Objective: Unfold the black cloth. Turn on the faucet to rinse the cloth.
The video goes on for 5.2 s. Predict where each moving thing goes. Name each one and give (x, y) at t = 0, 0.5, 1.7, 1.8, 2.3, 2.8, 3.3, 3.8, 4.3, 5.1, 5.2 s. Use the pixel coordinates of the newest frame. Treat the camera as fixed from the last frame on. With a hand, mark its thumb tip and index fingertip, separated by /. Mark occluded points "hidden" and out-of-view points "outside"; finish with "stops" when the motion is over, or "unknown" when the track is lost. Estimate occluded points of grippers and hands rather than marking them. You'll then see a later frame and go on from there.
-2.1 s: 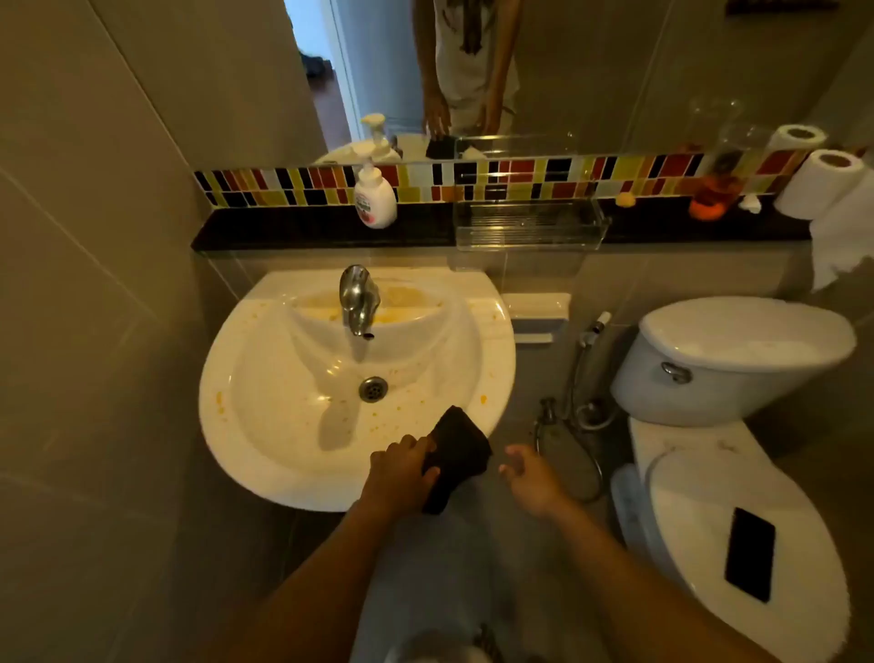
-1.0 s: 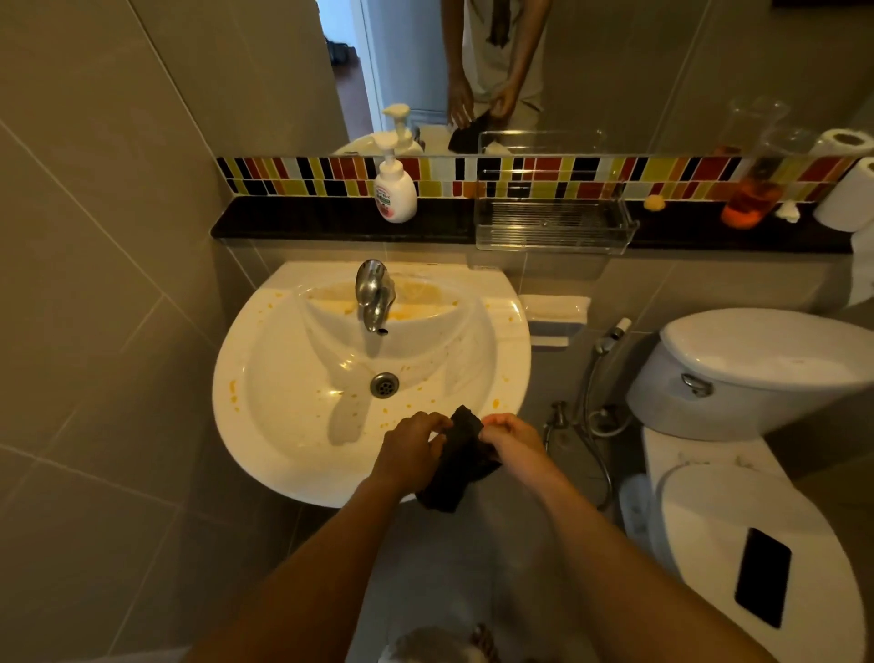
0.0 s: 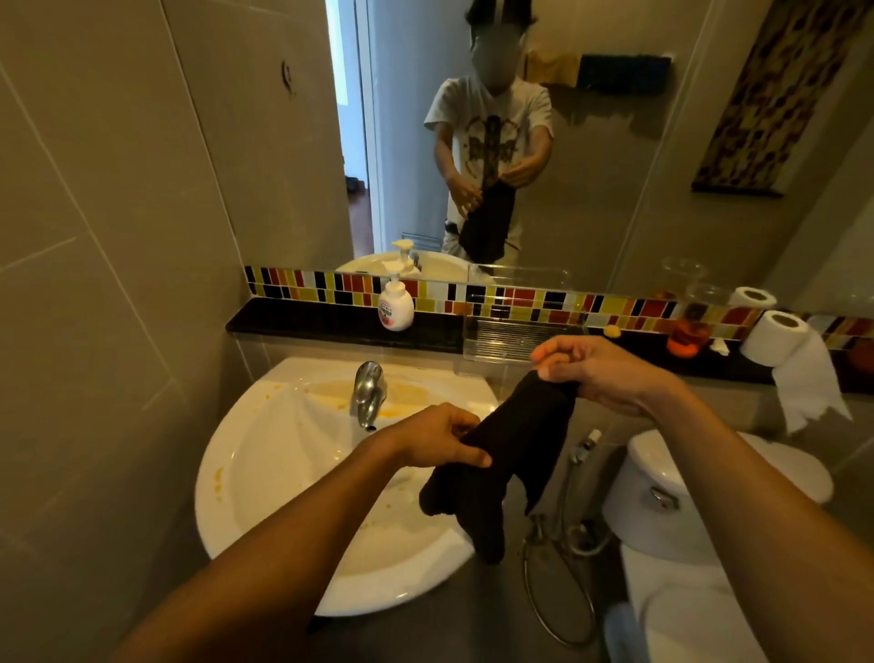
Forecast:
black cloth: (509, 451) (515, 464) (461, 553) (451, 554) (450, 543) (467, 488) (467, 426) (467, 424) (469, 469) (455, 391) (451, 392)
left hand: (489, 456)/(491, 442) (442, 441)/(446, 432) (426, 492)/(426, 484) (426, 489)/(423, 477) (408, 426)/(404, 404) (390, 389)/(377, 358) (384, 382)/(378, 366) (384, 385)/(377, 367) (386, 389)/(378, 369) (386, 380)/(379, 365) (386, 380)/(379, 364)
right hand: (543, 379)/(529, 365) (626, 408)/(607, 400) (563, 560)/(560, 561) (536, 546)/(550, 538) (426, 540)/(476, 524) (459, 497)/(492, 473) (469, 422)/(482, 399) (473, 431)/(484, 406) (474, 465)/(494, 442) (409, 397)/(407, 381) (402, 392)/(404, 374)

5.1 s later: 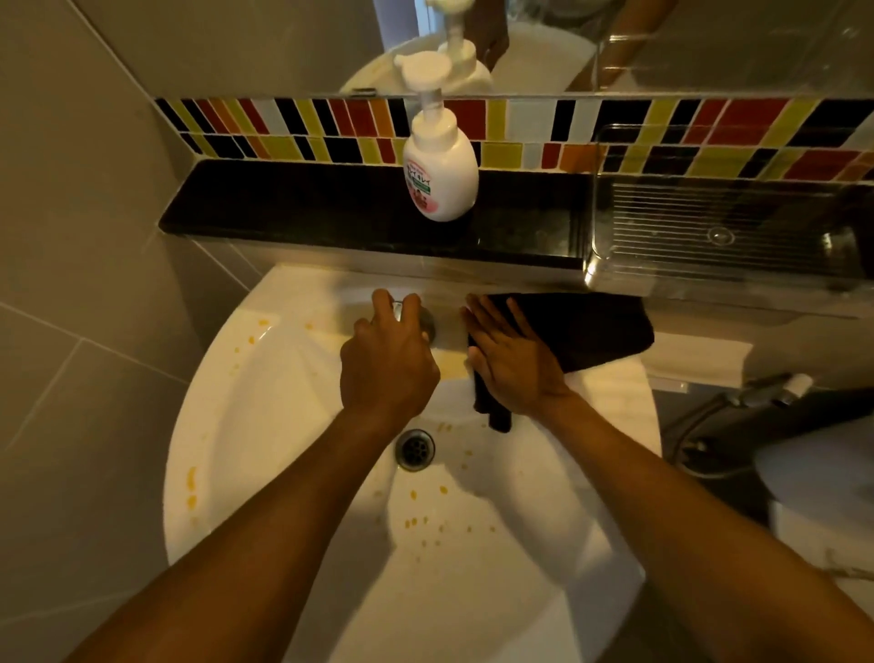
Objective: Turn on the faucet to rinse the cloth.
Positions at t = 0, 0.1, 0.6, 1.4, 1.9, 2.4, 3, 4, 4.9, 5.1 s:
black cloth: (557, 336) (549, 337) (535, 340) (562, 359) (483, 321) (514, 341) (495, 352) (567, 383) (575, 353) (517, 333)
right hand: (471, 347)/(468, 310) (458, 336)/(462, 298) (460, 350)/(478, 317) (571, 367)/(591, 330) (430, 347)/(424, 304) (491, 365)/(502, 326) (435, 389)/(432, 357) (583, 376)/(593, 340) (539, 341)/(539, 298) (457, 348)/(452, 325)

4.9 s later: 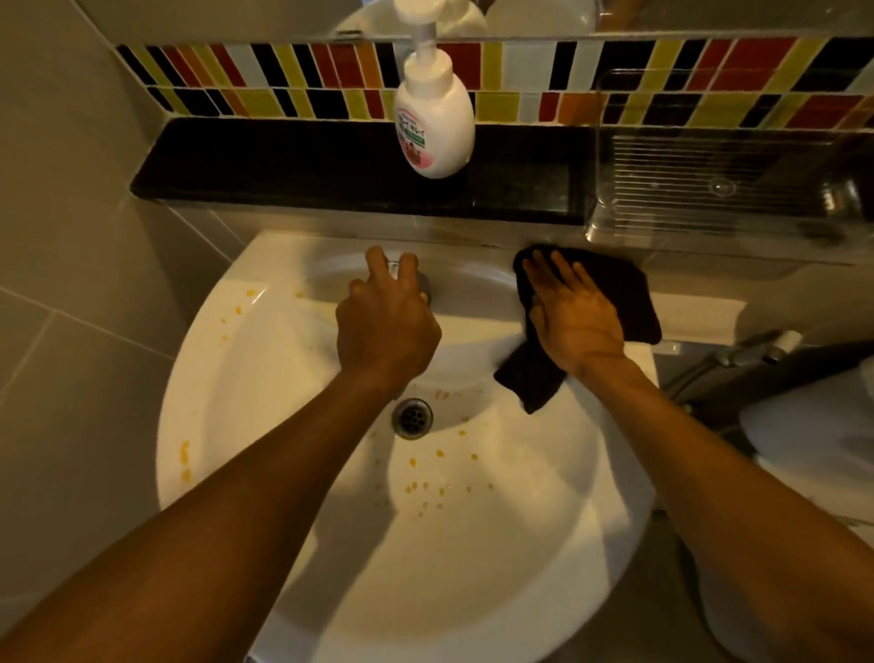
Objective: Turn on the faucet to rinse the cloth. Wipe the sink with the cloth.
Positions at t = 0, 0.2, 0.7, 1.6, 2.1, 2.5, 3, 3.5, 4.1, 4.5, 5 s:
black cloth: (574, 314) (514, 296) (493, 314) (580, 378) (596, 418) (621, 466) (702, 488) (768, 518) outside outside (474, 662)
left hand: (422, 298)/(407, 262) (423, 296)/(408, 267) (422, 293)/(408, 267) (423, 297)/(406, 265) (468, 334)/(447, 252) (578, 448)/(598, 415) (685, 482)/(692, 452) (715, 518)/(714, 480) outside outside outside
right hand: (537, 304)/(536, 260) (454, 313)/(448, 290) (437, 352)/(437, 309) (599, 360)/(612, 332) (654, 428)/(658, 405) (653, 473)/(659, 449) (747, 465)/(735, 428) outside outside (543, 627)/(510, 612) outside/(455, 590)

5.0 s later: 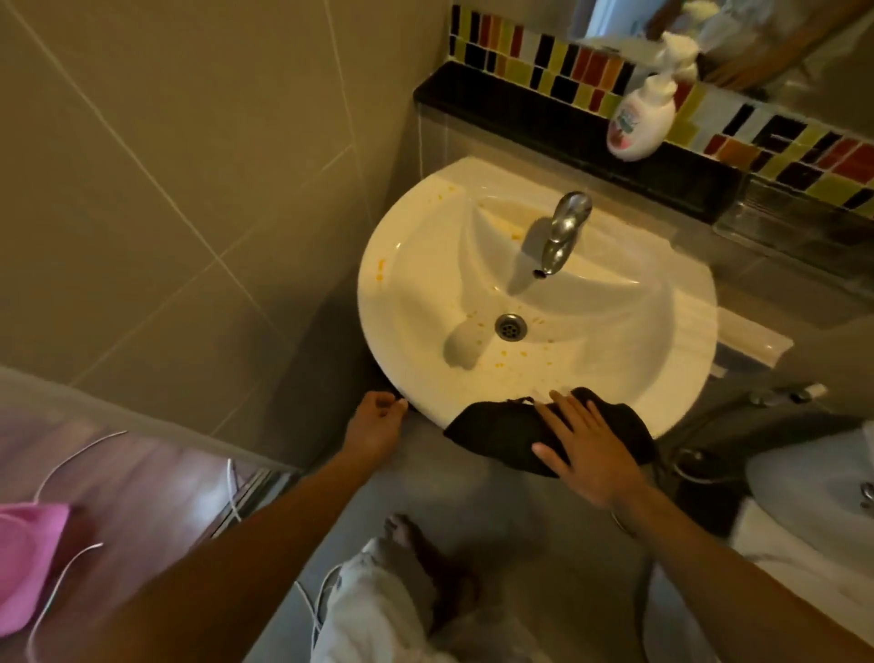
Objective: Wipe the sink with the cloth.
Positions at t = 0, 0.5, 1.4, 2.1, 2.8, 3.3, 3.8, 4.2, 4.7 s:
black cloth: (539, 436) (466, 416) (399, 247) (440, 198) (486, 223) (506, 222) (455, 181) (491, 211) (576, 308)
left hand: (403, 402)/(395, 403) (346, 321)/(360, 339) (372, 253)/(353, 237) (396, 247)/(379, 209) (402, 249)/(381, 209) (405, 250)/(384, 207) (402, 245)/(381, 205) (401, 247)/(384, 208) (401, 251)/(386, 212)
right hand: (537, 441)/(537, 400) (410, 410)/(413, 371) (373, 203)/(381, 184) (412, 189)/(419, 173) (488, 218)/(525, 210) (508, 195)/(550, 203) (411, 178)/(414, 171) (489, 207)/(522, 196) (576, 304)/(587, 276)

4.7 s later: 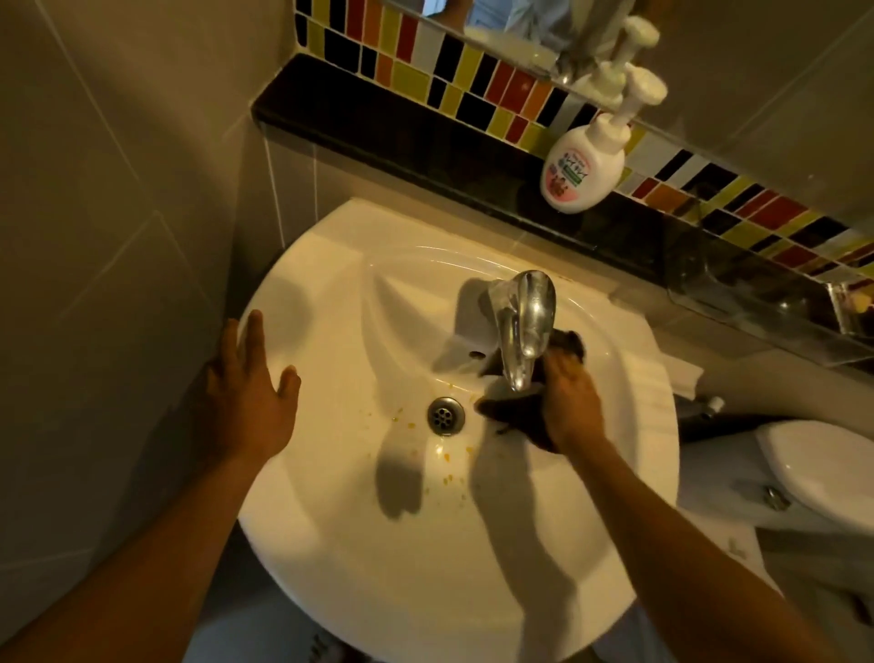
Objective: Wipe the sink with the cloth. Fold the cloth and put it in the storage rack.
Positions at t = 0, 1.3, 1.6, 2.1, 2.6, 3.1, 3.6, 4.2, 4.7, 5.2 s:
black cloth: (538, 396) (540, 340) (584, 386) (604, 414) (603, 492) (618, 538) (696, 465) (609, 383) (450, 302) (556, 123)
left hand: (294, 372)/(255, 315) (299, 368)/(260, 313) (297, 369)/(258, 314) (302, 369)/(263, 312) (291, 371)/(252, 318) (337, 397)/(292, 341) (662, 431)/(660, 332) outside unknown
right hand: (537, 391)/(542, 354) (536, 310)/(522, 301) (596, 376)/(590, 351) (621, 421)/(632, 382) (624, 510)/(628, 478) (644, 561)/(675, 505) (696, 445)/(822, 336) (749, 329)/(800, 266) (593, 161)/(584, 114) (697, 213)/(668, 220)

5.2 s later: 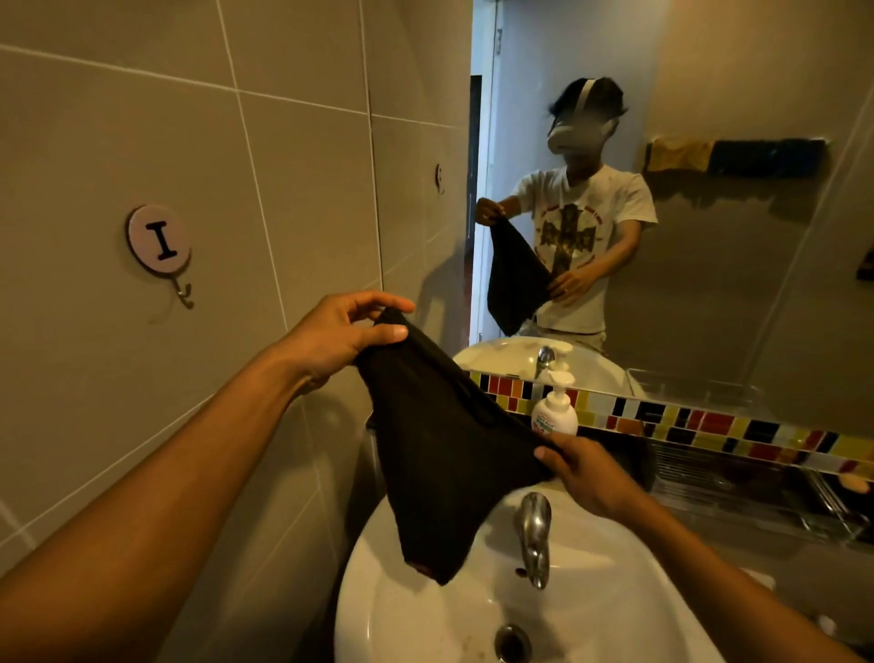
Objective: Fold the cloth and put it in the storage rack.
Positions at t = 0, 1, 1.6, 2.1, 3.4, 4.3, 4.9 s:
black cloth: (444, 444) (418, 476) (430, 478) (448, 476) (418, 536) (421, 532) (464, 549)
left hand: (403, 330)/(413, 304) (423, 357)/(413, 350) (389, 388)/(416, 356) (386, 392)/(386, 386) (391, 467)/(386, 450) (393, 533)/(391, 476) (418, 525)/(422, 507)
right hand: (538, 452)/(531, 456) (430, 356)/(424, 359) (439, 361)/(417, 361) (485, 358)/(468, 367) (455, 487)/(464, 448) (456, 501)/(451, 481) (502, 515)/(497, 506)

